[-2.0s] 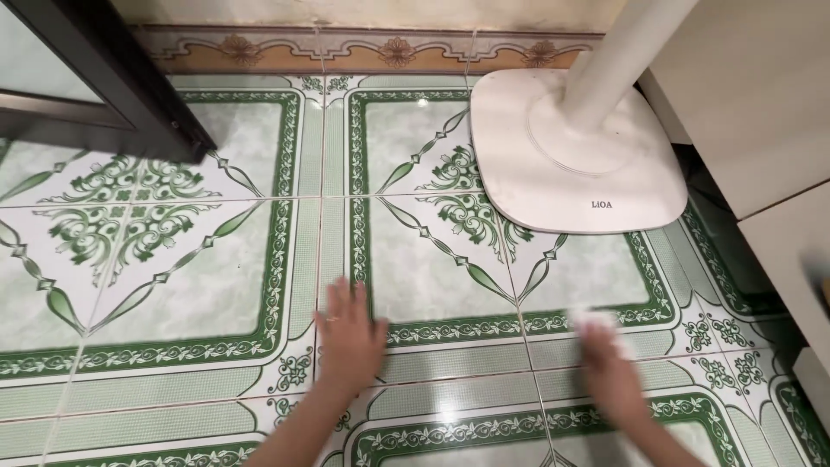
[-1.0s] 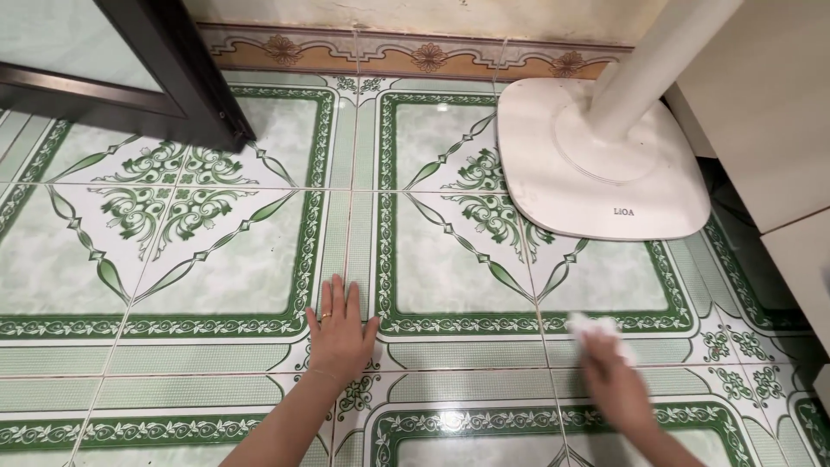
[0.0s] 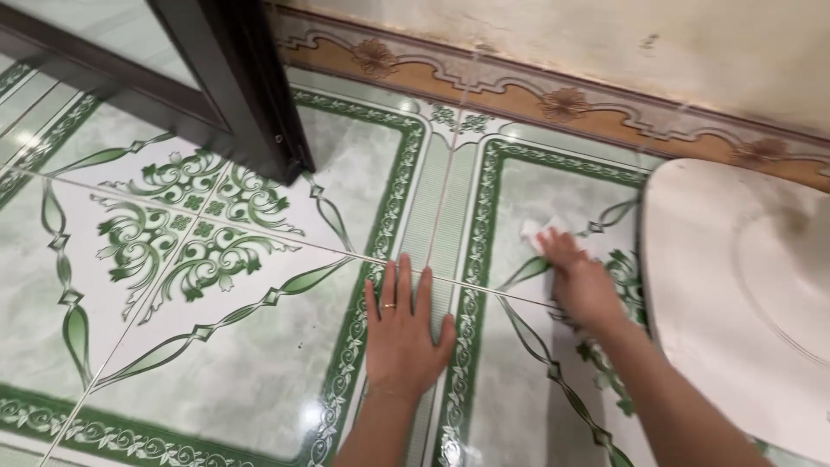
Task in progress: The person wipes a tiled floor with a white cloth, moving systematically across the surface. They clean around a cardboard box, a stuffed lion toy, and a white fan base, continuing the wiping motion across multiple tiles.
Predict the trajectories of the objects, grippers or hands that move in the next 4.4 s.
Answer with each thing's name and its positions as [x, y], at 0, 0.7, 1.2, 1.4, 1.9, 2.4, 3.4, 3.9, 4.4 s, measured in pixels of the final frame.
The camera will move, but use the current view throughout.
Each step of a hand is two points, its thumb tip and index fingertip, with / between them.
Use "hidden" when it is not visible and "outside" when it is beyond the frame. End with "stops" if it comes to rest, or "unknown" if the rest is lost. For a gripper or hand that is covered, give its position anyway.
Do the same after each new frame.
white cloth: [543, 235] [452, 253] [479, 153] [468, 193] [566, 233] [551, 258] [477, 253] [460, 222] [486, 171]
left hand: [453, 314]/[427, 266] [467, 316]/[439, 267] [474, 320]/[444, 267] [469, 318]/[440, 264] [467, 311]/[439, 259] [458, 327]/[431, 278] [422, 297]/[417, 237] [458, 286]/[409, 210] [425, 307]/[411, 210]
right hand: [565, 274]/[538, 237] [481, 282]/[439, 261] [496, 179]/[467, 153] [495, 215]/[457, 194] [579, 272]/[554, 237] [575, 295]/[534, 258] [484, 289]/[455, 261] [505, 233]/[453, 203] [495, 199]/[488, 171]

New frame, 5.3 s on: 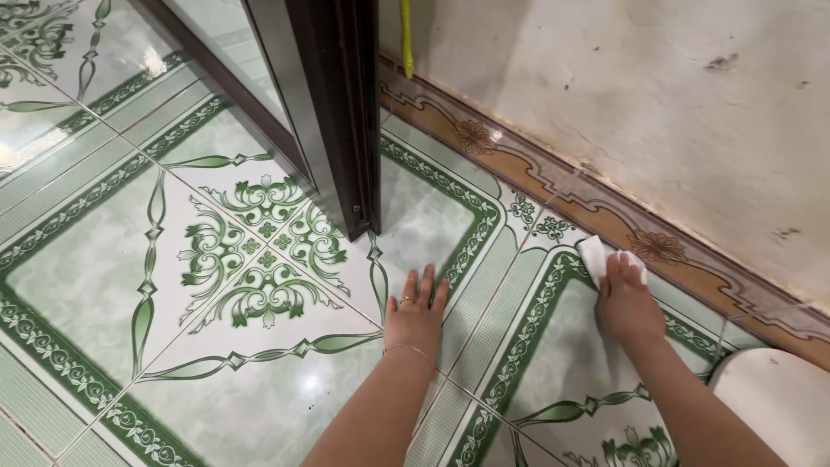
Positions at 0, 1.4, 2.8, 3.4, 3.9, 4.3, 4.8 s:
white cloth: [608, 262] [665, 298] [356, 413] [483, 189] [400, 292] [355, 437] [382, 337]
left hand: [416, 369]/[444, 282] [433, 367]/[445, 282] [356, 339]/[338, 277] [346, 341]/[327, 266] [358, 334]/[334, 260] [274, 349]/[261, 296] [166, 324]/[114, 285]
right hand: [600, 279]/[611, 258] [651, 318]/[658, 293] [371, 450]/[345, 426] [497, 222]/[481, 194] [412, 306]/[394, 285] [358, 440]/[351, 420] [384, 376]/[375, 341]

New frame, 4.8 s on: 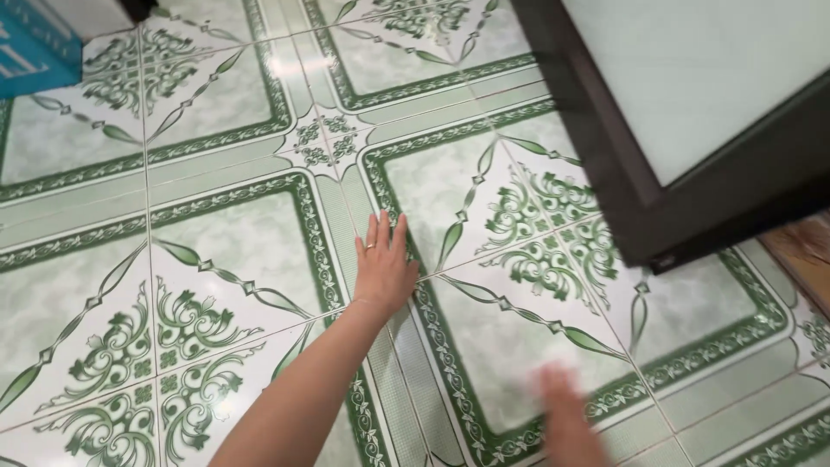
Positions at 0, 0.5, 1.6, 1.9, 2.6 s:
white cloth: [551, 375] [566, 331] [549, 276] [624, 353] [610, 329]
left hand: [416, 263]/[403, 215] [440, 272]/[443, 229] [375, 264]/[365, 227] [401, 265]/[393, 227] [398, 286]/[390, 245]
right hand: [539, 410]/[541, 374] [584, 374]/[569, 331] [559, 308]/[543, 272] [624, 393]/[610, 346] [614, 361]/[603, 326]

